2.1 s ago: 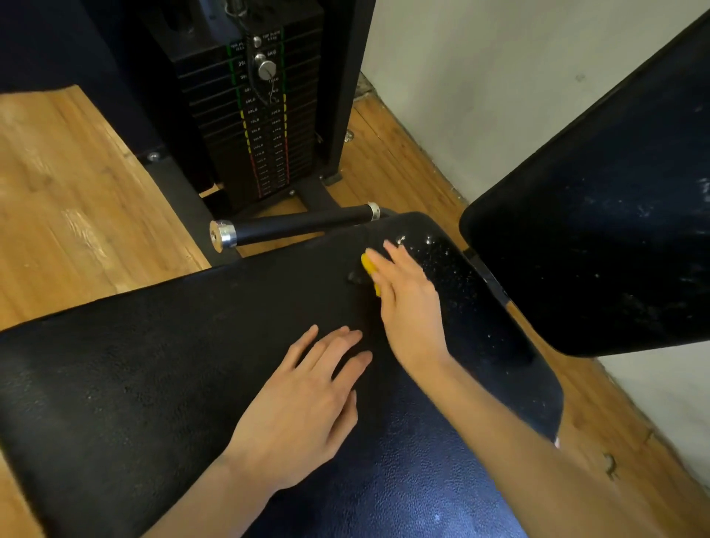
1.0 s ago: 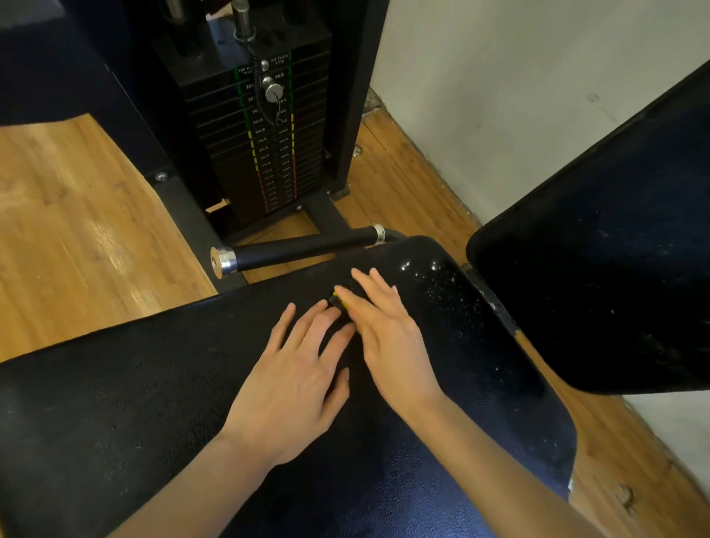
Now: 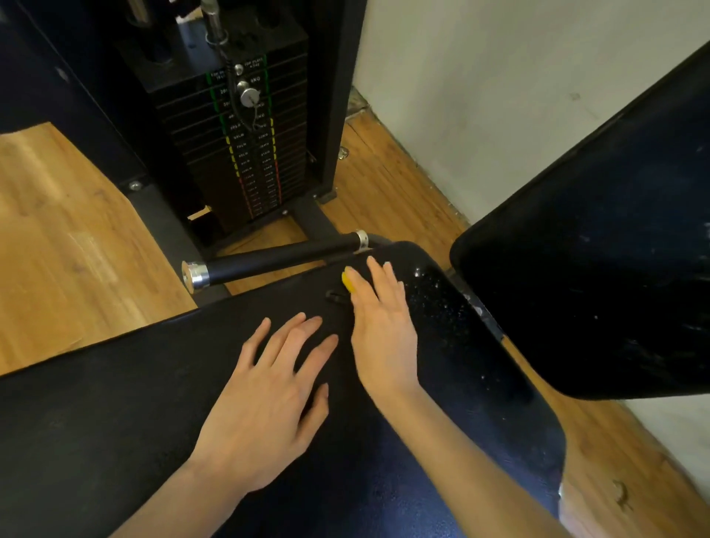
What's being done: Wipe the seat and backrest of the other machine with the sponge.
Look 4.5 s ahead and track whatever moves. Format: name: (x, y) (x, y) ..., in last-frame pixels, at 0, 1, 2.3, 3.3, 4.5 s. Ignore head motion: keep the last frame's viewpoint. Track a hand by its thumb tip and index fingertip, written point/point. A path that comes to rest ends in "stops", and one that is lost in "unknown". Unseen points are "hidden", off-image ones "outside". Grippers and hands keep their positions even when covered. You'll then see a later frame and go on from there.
yellow and black sponge: (357, 283) (386, 294) (427, 354) (475, 372) (490, 431)
left hand: (323, 389)/(330, 343) (331, 387)/(336, 339) (387, 399)/(384, 348) (393, 399)/(388, 353) (445, 450)/(441, 397)
right hand: (361, 300)/(355, 263) (390, 304)/(383, 272) (431, 379)/(426, 340) (478, 383)/(471, 347) (487, 444)/(487, 404)

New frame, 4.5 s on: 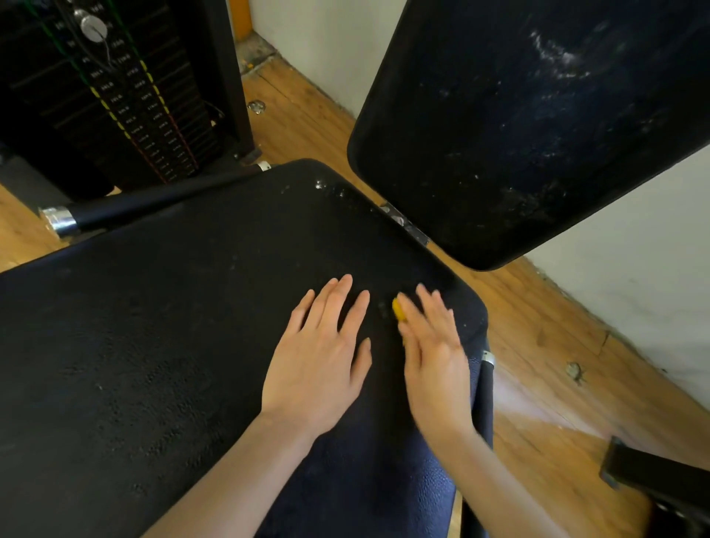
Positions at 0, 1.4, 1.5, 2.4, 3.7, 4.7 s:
yellow and black sponge: (407, 313) (423, 299) (458, 305) (466, 353) (458, 290) (424, 281)
left hand: (362, 337)/(357, 294) (380, 349)/(363, 301) (390, 357)/(375, 309) (423, 369)/(418, 326) (424, 339)/(421, 304) (388, 311)/(383, 272)
right hand: (405, 325)/(402, 291) (428, 318)/(427, 280) (456, 316)/(457, 287) (458, 371)/(465, 328) (449, 335)/(460, 276) (414, 341)/(420, 273)

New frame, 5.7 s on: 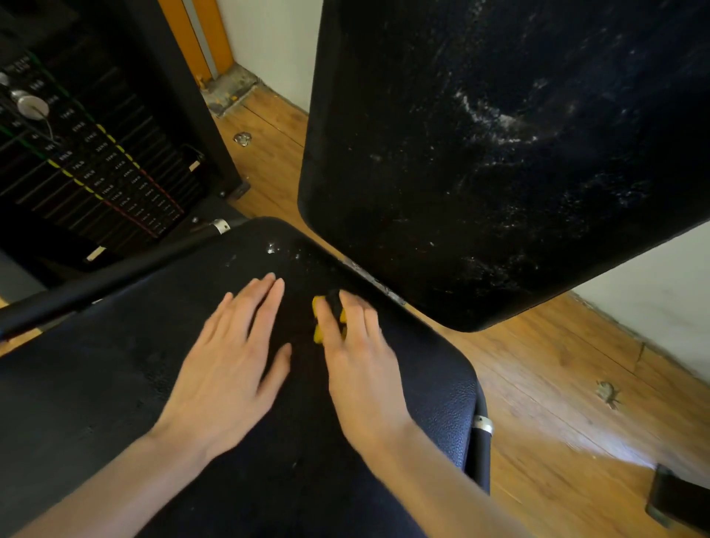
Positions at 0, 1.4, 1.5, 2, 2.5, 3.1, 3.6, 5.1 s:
yellow and black sponge: (332, 316) (267, 253) (264, 241) (232, 288) (217, 224) (266, 232) (300, 249) (405, 350)
left hand: (288, 345)/(277, 285) (215, 330)/(213, 287) (213, 329)/(211, 286) (216, 338)/(199, 273) (215, 328)/(193, 257) (215, 331)/(216, 283) (215, 329)/(216, 283) (244, 362)/(242, 309)
right hand: (332, 371)/(327, 307) (252, 276)/(262, 236) (251, 262)/(259, 220) (244, 320)/(217, 260) (216, 237)/(208, 203) (258, 251)/(260, 201) (310, 286)/(293, 233) (389, 402)/(382, 355)

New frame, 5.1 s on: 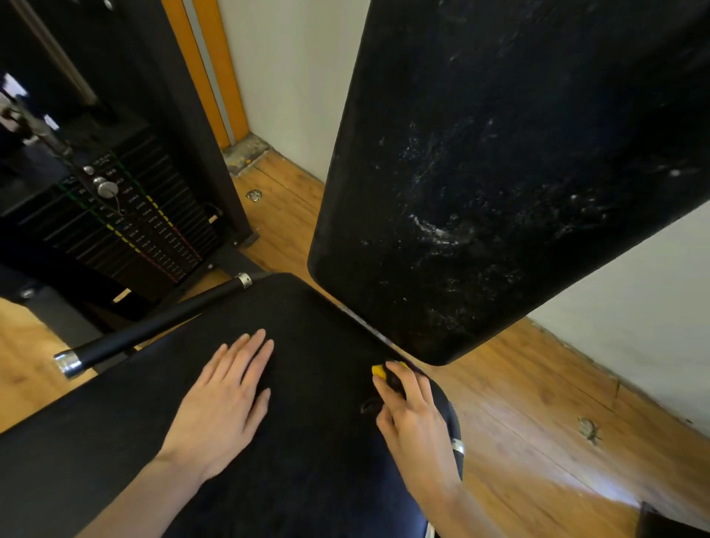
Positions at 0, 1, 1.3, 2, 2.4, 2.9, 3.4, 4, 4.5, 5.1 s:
left hand: (266, 387)/(264, 347) outside unknown

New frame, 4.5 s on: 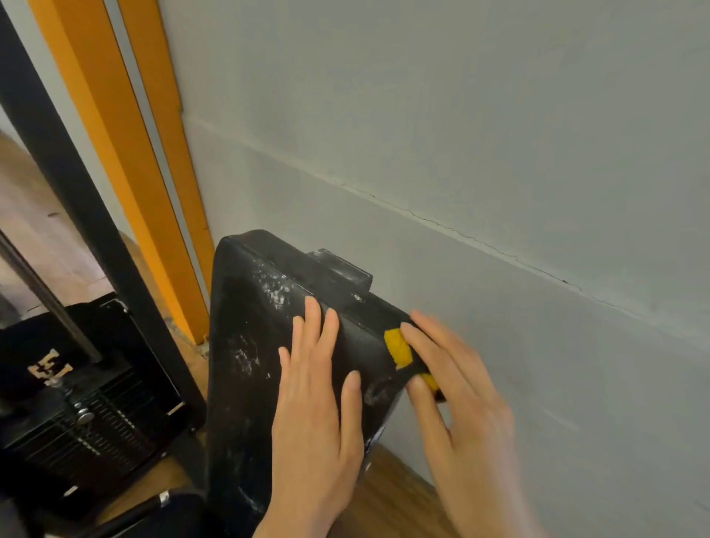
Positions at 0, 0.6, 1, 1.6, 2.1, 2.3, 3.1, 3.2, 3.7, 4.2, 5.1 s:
yellow and black sponge: (414, 357) (354, 293) (344, 290) (331, 282) (323, 283) (317, 278) (287, 255) (293, 262) (237, 226) (269, 247) (307, 272)
left hand: (355, 366)/(331, 303) (325, 312)/(319, 270) (320, 308)/(304, 267) (320, 312)/(311, 268) (267, 281)/(268, 245) (269, 276)/(270, 246) (263, 272)/(256, 237) (262, 272)/(240, 237) (253, 274)/(230, 236) (251, 275)/(232, 239) (295, 280)/(257, 247)
right hand: (409, 371)/(397, 319) (354, 296)/(340, 268) (358, 291)/(345, 283) (342, 288)/(339, 265) (314, 264)/(316, 261) (307, 263)/(311, 257) (286, 251)/(284, 240) (283, 269)/(274, 246) (234, 225)/(224, 224) (259, 245)/(240, 239) (307, 273)/(288, 255)

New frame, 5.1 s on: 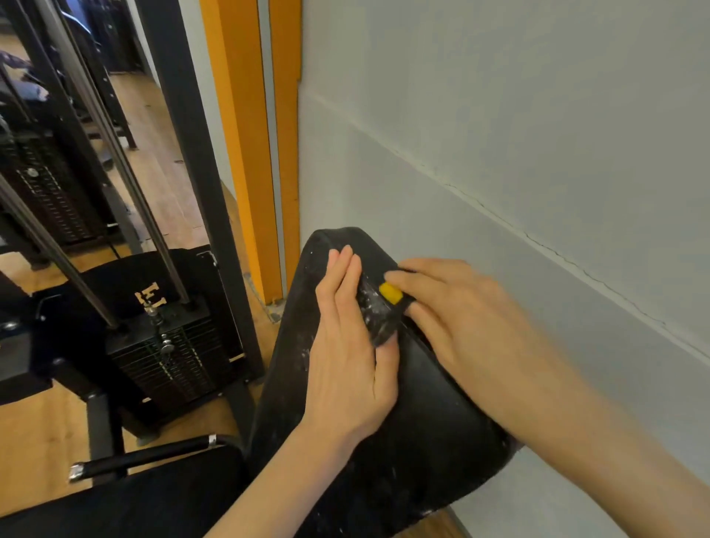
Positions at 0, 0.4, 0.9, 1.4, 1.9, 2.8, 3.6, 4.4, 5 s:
yellow and black sponge: (403, 297) (386, 283) (470, 371) (483, 389) (502, 410) (528, 448) (484, 508) outside outside
left hand: (390, 309)/(351, 253) (389, 311)/(352, 254) (406, 333)/(399, 272) (430, 345)/(431, 305) (432, 344)/(433, 310) (503, 419)/(510, 372) (497, 414)/(503, 370) (487, 471)/(529, 436) (489, 472)/(506, 444)
right hand: (403, 299)/(384, 271) (380, 288)/(365, 266) (469, 374)/(432, 334) (499, 406)/(466, 361) (510, 423)/(481, 363) (510, 453)/(571, 416) (459, 501)/(522, 461) outside/(480, 501) (395, 527)/(454, 510)

